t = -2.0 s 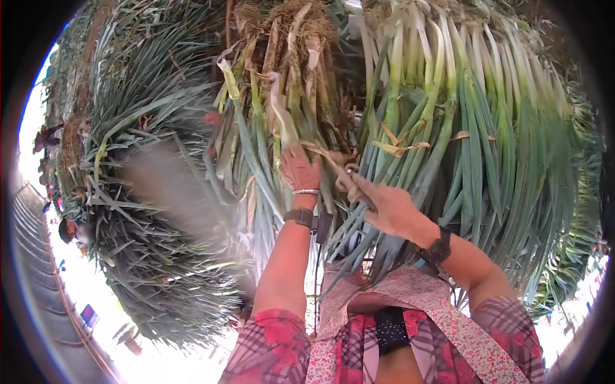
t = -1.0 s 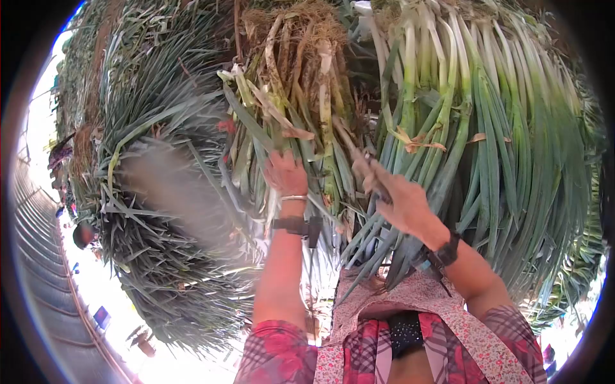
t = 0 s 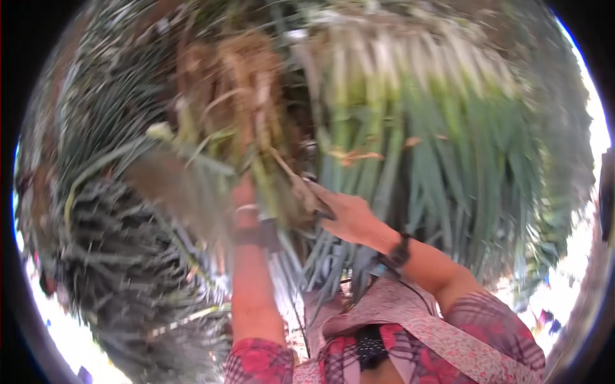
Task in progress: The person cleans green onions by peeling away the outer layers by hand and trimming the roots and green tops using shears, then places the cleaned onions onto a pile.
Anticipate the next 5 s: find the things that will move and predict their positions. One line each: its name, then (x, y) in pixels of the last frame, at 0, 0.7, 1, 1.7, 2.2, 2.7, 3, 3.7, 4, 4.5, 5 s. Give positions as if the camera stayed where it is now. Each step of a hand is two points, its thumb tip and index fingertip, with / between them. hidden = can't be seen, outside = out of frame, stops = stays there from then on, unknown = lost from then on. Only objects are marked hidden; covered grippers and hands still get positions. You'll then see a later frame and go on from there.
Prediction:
shears: (306, 192) (288, 211) (280, 180) (282, 179) (268, 161) (298, 250) (278, 191) (392, 134) (442, 136) (306, 215) (325, 193)
long curved green onion: hidden (252, 174) (247, 175) (254, 234) (255, 246) (249, 249) (249, 254) (292, 187) (388, 116) (360, 109) (360, 109)
left hand: (250, 173)/(249, 174) (270, 190)/(250, 186) (258, 193)/(240, 188) (264, 258)/(251, 244) (264, 272)/(254, 261) (262, 268)/(250, 260) (261, 277)/(251, 267) (312, 212)/(294, 189) (395, 139)/(378, 127) (282, 195)/(264, 188) (268, 190)/(254, 179)
right hand: (328, 219)/(316, 186) (317, 239)/(301, 207) (303, 208)/(290, 173) (302, 205)/(290, 169) (290, 181)/(277, 147) (333, 277)/(307, 245) (302, 215)/(285, 179) (399, 163)/(389, 117) (434, 159)/(441, 118) (327, 232)/(312, 201) (343, 220)/(332, 185)

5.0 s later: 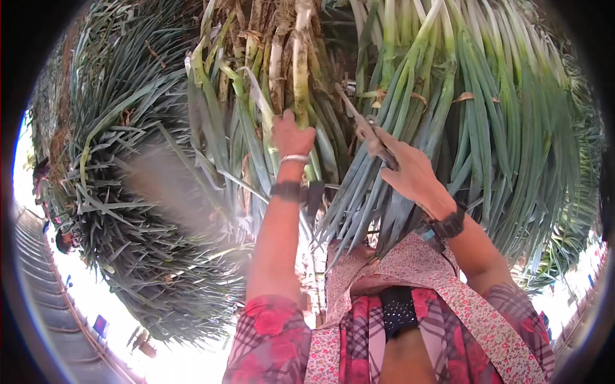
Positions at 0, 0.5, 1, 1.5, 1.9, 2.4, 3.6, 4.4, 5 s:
shears: (371, 136) (363, 171) (348, 143) (337, 63) (343, 117) (332, 166) (362, 78) (320, 71) (329, 91)
thick green onion: (301, 110) (296, 118) (304, 116) (301, 112) (296, 120) (289, 125) (303, 60) (310, 221) (137, 207)
left hand: (304, 127)/(289, 115) (301, 136)/(282, 130) (317, 140)/(294, 137) (316, 134)/(294, 132) (316, 150)/(291, 139) (298, 154)/(280, 146) (314, 157)/(283, 79) (314, 298)/(290, 230) (191, 238)/(171, 216)
right hand: (388, 169)/(380, 128) (383, 206)/(374, 161) (369, 177)/(359, 134) (354, 89)/(347, 51) (367, 147)/(350, 105) (355, 201)/(341, 161) (380, 114)/(373, 63) (337, 96)/(327, 59) (352, 125)/(333, 84)

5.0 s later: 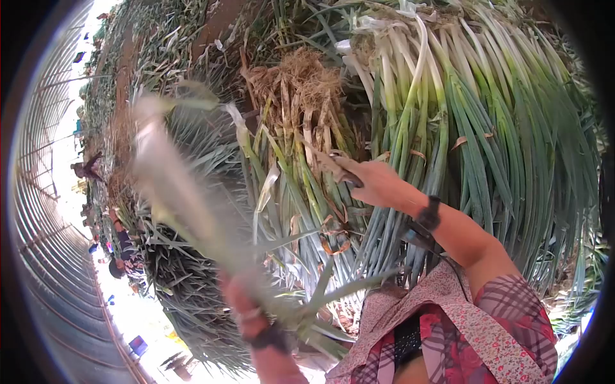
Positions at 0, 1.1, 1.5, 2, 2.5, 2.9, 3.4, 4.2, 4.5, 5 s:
shears: (336, 168) (396, 116) (487, 109) (353, 192) (330, 214) (321, 172) (319, 147) (441, 170) (374, 197) (354, 207)
thick green onion: (216, 240) (275, 102) (470, 116) (458, 114) stops
slender green onion: hidden hidden hidden hidden (308, 184) (313, 194) (314, 206) (354, 131) (332, 159) (320, 184)
left hand: (246, 262)/(235, 249) (301, 131)/(304, 96) (479, 179)/(457, 148) (343, 213)/(333, 210) (315, 197)/(307, 196) (319, 209)/(312, 205) (323, 224)/(324, 217) (365, 144)/(356, 135) (344, 181)/(335, 180) (329, 202)/(322, 201)
right hand: (355, 191)/(339, 162) (421, 154)/(407, 116) (488, 140)/(490, 98) (372, 217)/(359, 184) (348, 231)/(338, 203) (337, 191)/(326, 163) (336, 166)/(328, 139) (455, 202)/(443, 159) (401, 221)/(385, 190) (374, 229)/(361, 198)

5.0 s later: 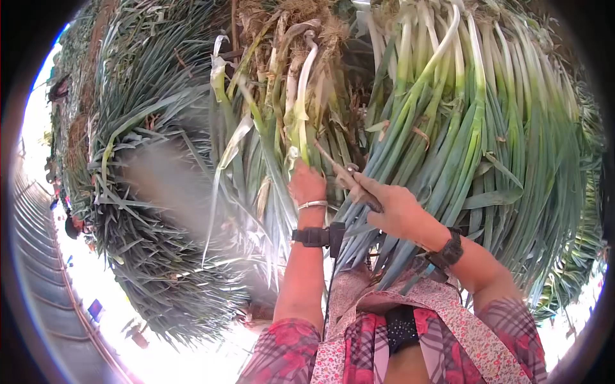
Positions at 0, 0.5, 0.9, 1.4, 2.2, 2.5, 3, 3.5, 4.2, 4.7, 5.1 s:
shears: (350, 182) (334, 142) (344, 107) (502, 69) (335, 183) (330, 203) (346, 225) (343, 226) (352, 132) (365, 137) (527, 129)
slender green onion: (304, 146) (303, 159) (310, 167) (450, 145) (452, 95) stops
large green onion: hidden hidden hidden hidden (294, 153) (306, 155) (318, 184) (309, 176) (314, 181) (305, 169) (454, 42)
left hand: (311, 168)/(302, 166) (310, 184)/(301, 179) (317, 189)/(306, 182) (458, 169)/(451, 141) (310, 169)/(288, 165) (313, 176)/(298, 173) (327, 203)/(315, 195) (315, 199)/(300, 196) (327, 205)/(314, 203) (319, 209)/(315, 188) (482, 71)/(459, 52)
right hand: (371, 214)/(359, 173) (352, 173)/(344, 134) (362, 134)/(357, 97) (492, 88)/(500, 44) (358, 210)/(344, 173) (347, 230)/(340, 197) (363, 251)/(355, 215) (362, 259)/(354, 220) (370, 165)/(366, 127) (381, 167)/(371, 126) (521, 149)/(530, 114)

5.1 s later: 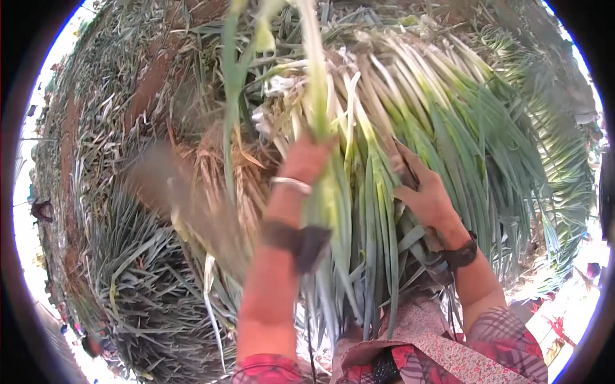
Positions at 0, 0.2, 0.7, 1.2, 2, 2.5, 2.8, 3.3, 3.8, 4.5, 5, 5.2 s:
shears: (402, 165) (386, 164) (327, 191) (263, 272) (274, 268) (267, 276) (260, 261) (255, 235) (244, 224) (274, 221) (386, 155) (313, 207)
large green onion: (320, 125) (364, 158) (357, 156) stops
straight green onion: hidden hidden hidden hidden (232, 244) (243, 250) (253, 270) (264, 280) (261, 284) (237, 286) (362, 134) (356, 142)
left hand: (337, 148)/(320, 138) (382, 201)/(360, 189) (305, 236)/(300, 232) (230, 256)/(218, 251) (222, 264)/(214, 262) (253, 263)/(240, 262) (263, 283)/(249, 278) (275, 295)/(262, 290) (270, 302)/(261, 290) (250, 300)/(240, 279) (359, 167)/(327, 151) (376, 231)/(355, 208)
right hand: (403, 187)/(401, 147) (400, 184)/(393, 150) (337, 210)/(324, 178) (281, 286)/(263, 262) (292, 285)/(276, 259) (284, 291)/(271, 270) (280, 277)/(264, 252) (274, 250)/(259, 224) (264, 240)/(249, 214) (292, 237)/(278, 210) (385, 178)/(385, 136) (327, 226)/(309, 193)

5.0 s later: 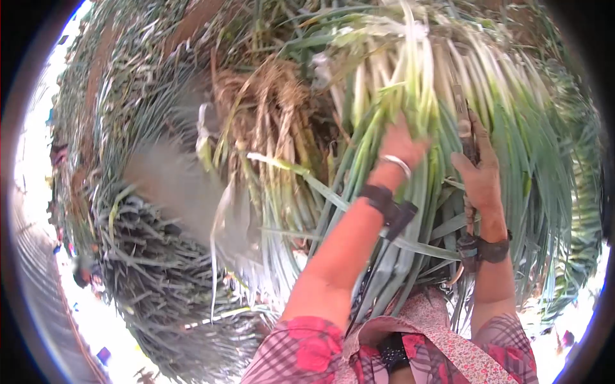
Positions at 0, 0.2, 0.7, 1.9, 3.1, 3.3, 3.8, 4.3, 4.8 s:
shears: (466, 134) (378, 162) (418, 136) (375, 46) (284, 180) (278, 164) (277, 155) (295, 234) (289, 225)
straight green onion: (423, 110) (411, 116) stops
very thin green onion: hidden hidden hidden hidden (273, 210) (274, 215) (282, 238) (205, 253) (258, 204)
left hand: (425, 139)/(396, 113) (420, 210)/(405, 180) (420, 232)/(398, 200) (408, 190)/(371, 163) (278, 223)/(272, 221) (279, 227)/(274, 228) (288, 259)/(283, 262) (225, 258)/(219, 257) (269, 208)/(262, 210)
right hand: (459, 156)/(469, 116) (387, 188)/(378, 145) (431, 161)/(426, 125) (372, 61)/(373, 39) (299, 199)/(291, 170) (292, 183)/(285, 155) (296, 173)/(287, 145) (314, 249)/(300, 223) (306, 241)/(292, 212)

